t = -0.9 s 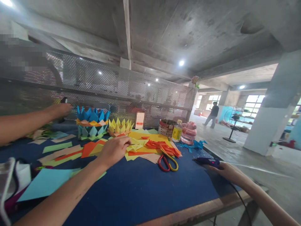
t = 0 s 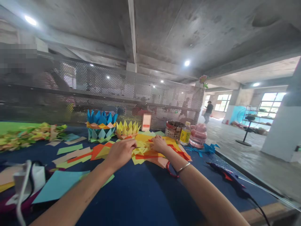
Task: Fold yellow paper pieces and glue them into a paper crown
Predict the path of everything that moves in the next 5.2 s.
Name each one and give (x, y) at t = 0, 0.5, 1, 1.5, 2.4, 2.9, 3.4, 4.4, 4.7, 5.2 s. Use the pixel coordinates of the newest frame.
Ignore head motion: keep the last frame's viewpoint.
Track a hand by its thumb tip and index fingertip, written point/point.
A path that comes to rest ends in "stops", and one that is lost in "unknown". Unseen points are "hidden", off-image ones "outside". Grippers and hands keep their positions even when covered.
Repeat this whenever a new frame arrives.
folded yellow paper crown section: (141, 148) (142, 146) (144, 149) (145, 148) (143, 151) (142, 152) (140, 157) (144, 149) stops
left hand: (134, 145)/(136, 148) (134, 147)/(137, 150) (136, 147)/(138, 150) (136, 149)/(139, 152) (133, 153)/(137, 157) (133, 156)/(136, 159) (132, 156)/(135, 158) (140, 153)/(139, 156) stops
right hand: (151, 144)/(151, 142) (156, 144)/(155, 143) (158, 147)/(155, 146) (160, 138)/(159, 139) (149, 149)/(147, 146) (145, 155)/(142, 153) (143, 160)/(138, 155) (150, 149)/(149, 149) (149, 152)/(149, 154) (148, 153)/(147, 154)

